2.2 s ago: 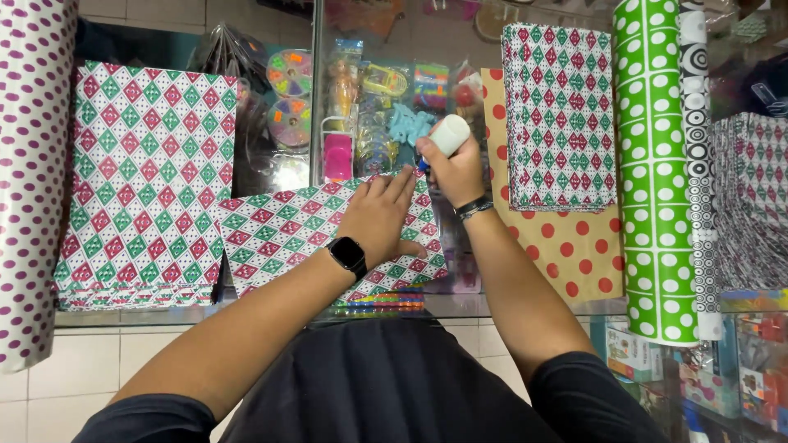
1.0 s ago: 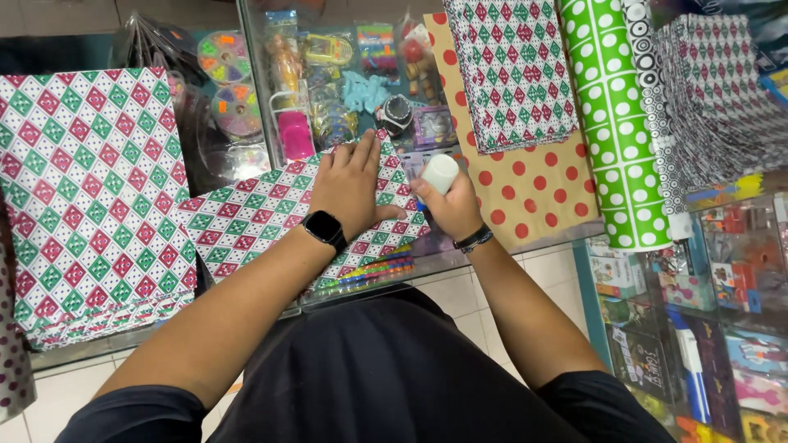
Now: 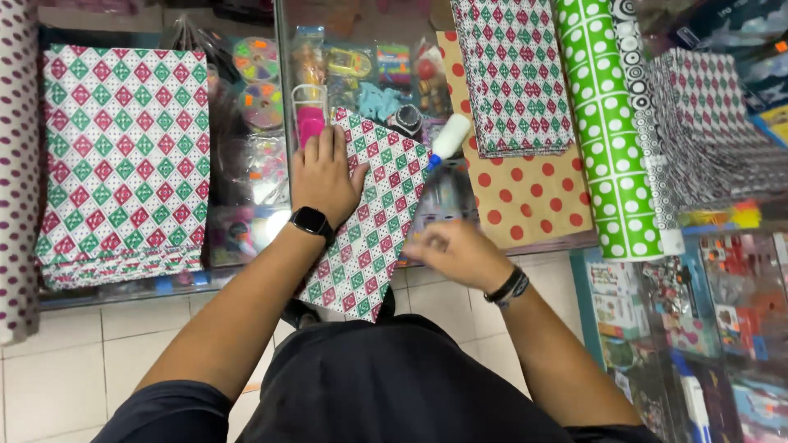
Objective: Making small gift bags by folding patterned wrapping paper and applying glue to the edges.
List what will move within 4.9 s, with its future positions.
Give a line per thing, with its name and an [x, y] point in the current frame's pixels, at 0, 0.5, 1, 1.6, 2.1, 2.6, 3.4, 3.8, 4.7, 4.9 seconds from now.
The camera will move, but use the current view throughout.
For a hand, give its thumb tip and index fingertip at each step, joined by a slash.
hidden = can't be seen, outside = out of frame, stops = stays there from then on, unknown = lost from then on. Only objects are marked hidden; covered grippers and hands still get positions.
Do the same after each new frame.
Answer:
diamond-patterned paper bag: [367, 214] [371, 247] [385, 281] [358, 268] [347, 266] [348, 265] [347, 265] [345, 264] [352, 262] [354, 262]
left hand: [369, 165]/[338, 128] [355, 214]/[317, 189] [363, 283]/[317, 263] [353, 243]/[349, 220] [349, 228]/[350, 206] [344, 225]/[345, 213] [340, 231]/[342, 222] [334, 232]/[338, 224] [308, 242]/[313, 232] [304, 242]/[309, 232]
right hand: [409, 245]/[420, 249] [401, 299]/[408, 308] [410, 287]/[410, 295] [388, 276]/[411, 294] [358, 230]/[362, 194] [353, 226]/[349, 207] [354, 225]/[349, 214] [351, 233]/[348, 216] [367, 235]/[365, 209] [374, 231]/[373, 208]

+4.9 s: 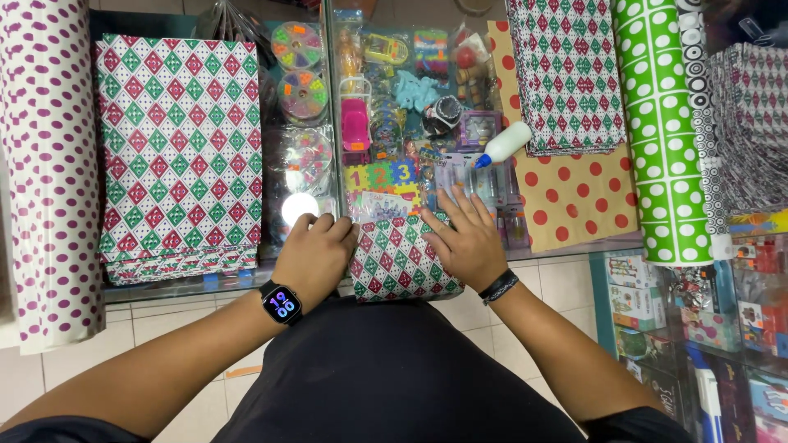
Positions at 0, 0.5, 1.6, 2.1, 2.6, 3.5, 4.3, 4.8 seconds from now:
diamond-patterned paper bag: [400, 263] [406, 263] [409, 266] [410, 264] [407, 261] [398, 261] [410, 263] [424, 272]
left hand: [350, 243]/[354, 232] [380, 240]/[390, 227] [389, 249]/[404, 231] [387, 251]/[407, 228] [369, 249]/[382, 231] [344, 262]/[352, 236] [343, 273]/[350, 239] [376, 254]/[354, 238]
right hand: [420, 233]/[420, 210] [420, 221]/[409, 213] [418, 226]/[411, 211] [439, 237]/[431, 205] [447, 239]/[447, 200] [401, 252]/[386, 211] [421, 272]/[436, 199] [441, 268]/[447, 196]

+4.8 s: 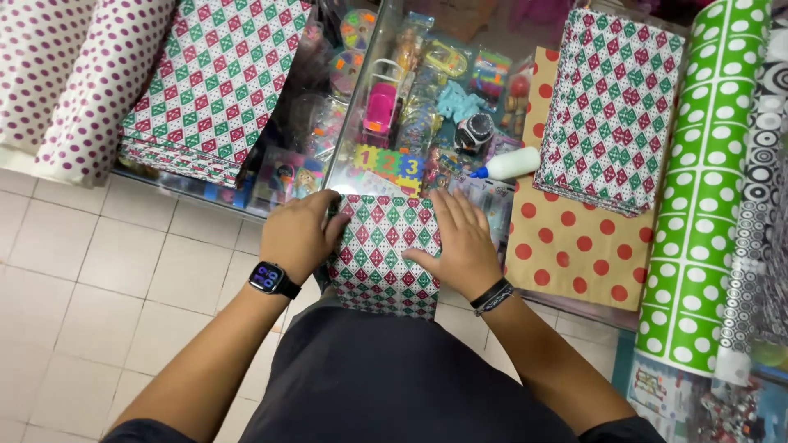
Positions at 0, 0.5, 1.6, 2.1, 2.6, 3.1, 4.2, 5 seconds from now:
diamond-patterned paper bag: [384, 255] [389, 273] hidden hidden [293, 266] [204, 172] [189, 57] hidden
stack of diamond-patterned paper bags: [215, 80] [215, 80] [215, 80] [215, 80] [215, 80] [215, 80] [222, 76] [268, 91]
left hand: [345, 220]/[334, 199] [376, 230]/[371, 215] [375, 252]/[386, 232] [355, 253]/[364, 237] [263, 255]/[275, 240] [132, 102]/[145, 96] [135, 129]/[152, 133] [210, 134]/[193, 116]
right hand: [401, 257]/[432, 191] [410, 277]/[417, 221] unknown

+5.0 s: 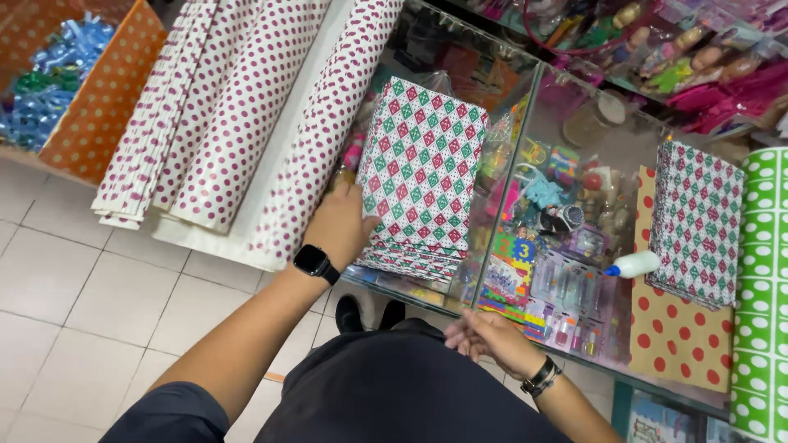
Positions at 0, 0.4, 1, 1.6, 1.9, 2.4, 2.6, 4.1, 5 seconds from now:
stack of diamond-patterned paper bags: [421, 178] [496, 256] [523, 268] [515, 236] [524, 237] [525, 243] [518, 246] [448, 286] [439, 295]
left hand: [380, 220]/[362, 200] [462, 305]/[445, 274] [513, 246]/[485, 214] [458, 214]/[453, 172] [457, 221]/[447, 169] [471, 214]/[475, 190] [482, 230]/[469, 203] [392, 215]/[385, 246] [383, 220]/[379, 252]
right hand: [467, 309]/[447, 331] [523, 328]/[481, 317] [537, 347]/[555, 373] [573, 292]/[591, 268] [612, 289]/[663, 250] [675, 311]/[629, 254] [657, 304]/[625, 269] [550, 249]/[532, 264] [537, 302]/[522, 323]

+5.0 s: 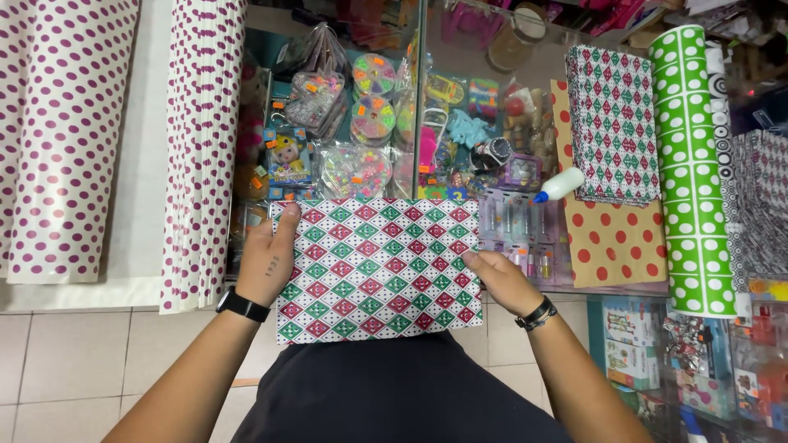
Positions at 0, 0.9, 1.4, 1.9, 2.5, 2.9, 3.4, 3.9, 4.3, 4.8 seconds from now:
stack of diamond-patterned paper bags: [378, 269] [364, 260] [333, 228] [293, 179] [268, 164] [268, 156] [297, 158] [292, 153] [288, 155] [296, 162]
left hand: [290, 213]/[299, 246] [271, 208]/[282, 245] [232, 186]/[251, 217] [181, 186]/[213, 193] [181, 238]/[225, 241] [217, 240]/[243, 267] [220, 233]/[206, 262] [228, 152]/[208, 127] [225, 154]/[198, 131] [416, 232]/[407, 204]
right hand: [472, 251]/[463, 275] [458, 270]/[448, 300] [457, 269]/[453, 283] [404, 250]/[402, 237] [340, 197]/[348, 174] [331, 183]/[331, 166] [351, 188]/[355, 169] [328, 189]/[341, 186] [326, 191]/[348, 186] [517, 237]/[502, 214]

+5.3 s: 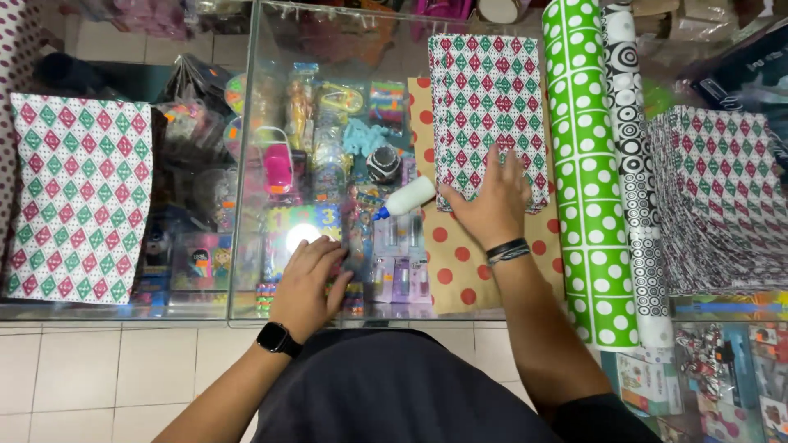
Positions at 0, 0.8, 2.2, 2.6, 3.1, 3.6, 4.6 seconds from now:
white glue bottle with blue tip: [409, 197] [409, 197] [409, 197] [409, 197] [409, 197] [414, 185] [357, 154]
diamond-patterned paper bag: [489, 121] [493, 123] [511, 101] [269, 216] [235, 242] [247, 271] [270, 255]
left hand: [353, 274]/[347, 251] [351, 273]/[346, 251] [351, 272]/[346, 252] [351, 295]/[340, 287] [287, 295]/[298, 274] [297, 308]/[302, 287] [336, 263]/[329, 203]
right hand: [443, 187]/[494, 146] [447, 179]/[489, 146] [541, 176]/[540, 147] [367, 241]/[324, 247] [345, 261]/[307, 256] [385, 179]/[426, 175] [328, 163]/[341, 153]

